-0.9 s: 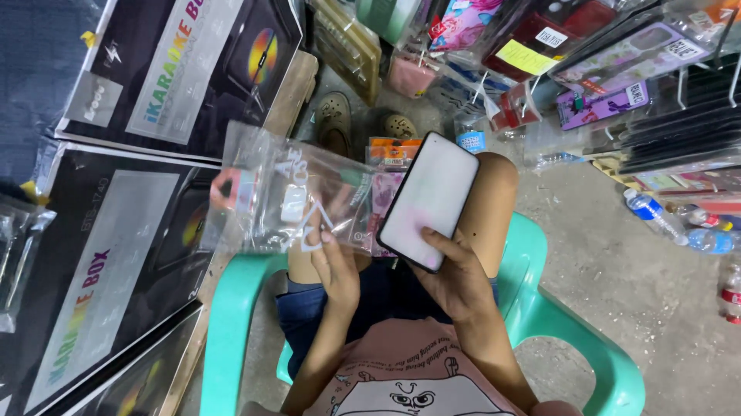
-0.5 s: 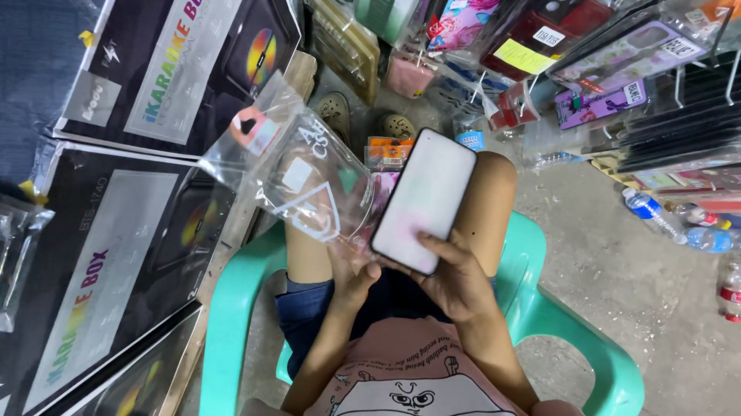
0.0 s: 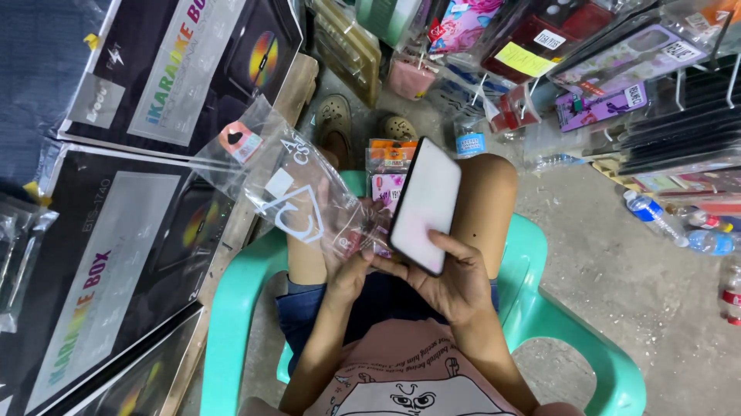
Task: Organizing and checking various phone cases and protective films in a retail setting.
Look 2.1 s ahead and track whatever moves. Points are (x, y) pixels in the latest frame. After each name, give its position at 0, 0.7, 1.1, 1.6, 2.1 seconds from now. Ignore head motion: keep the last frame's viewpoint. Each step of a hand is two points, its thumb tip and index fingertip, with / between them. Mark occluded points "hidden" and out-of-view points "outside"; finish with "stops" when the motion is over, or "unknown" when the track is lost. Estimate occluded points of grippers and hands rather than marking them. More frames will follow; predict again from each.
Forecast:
clear plastic phone case packaging bag: (292, 188) (292, 194) (298, 190) (272, 177) (283, 174)
black-rimmed phone case with white insert: (426, 206) (437, 206) (431, 208) (439, 259) (428, 277)
left hand: (371, 252)/(328, 188) (369, 253)/(366, 201) (369, 250)/(346, 185) (315, 225)/(315, 180) (306, 220)/(323, 181)
right hand: (431, 233)/(401, 210) (439, 234)/(407, 218) (441, 235)/(409, 216) (481, 287)/(456, 235) (459, 281)/(438, 252)

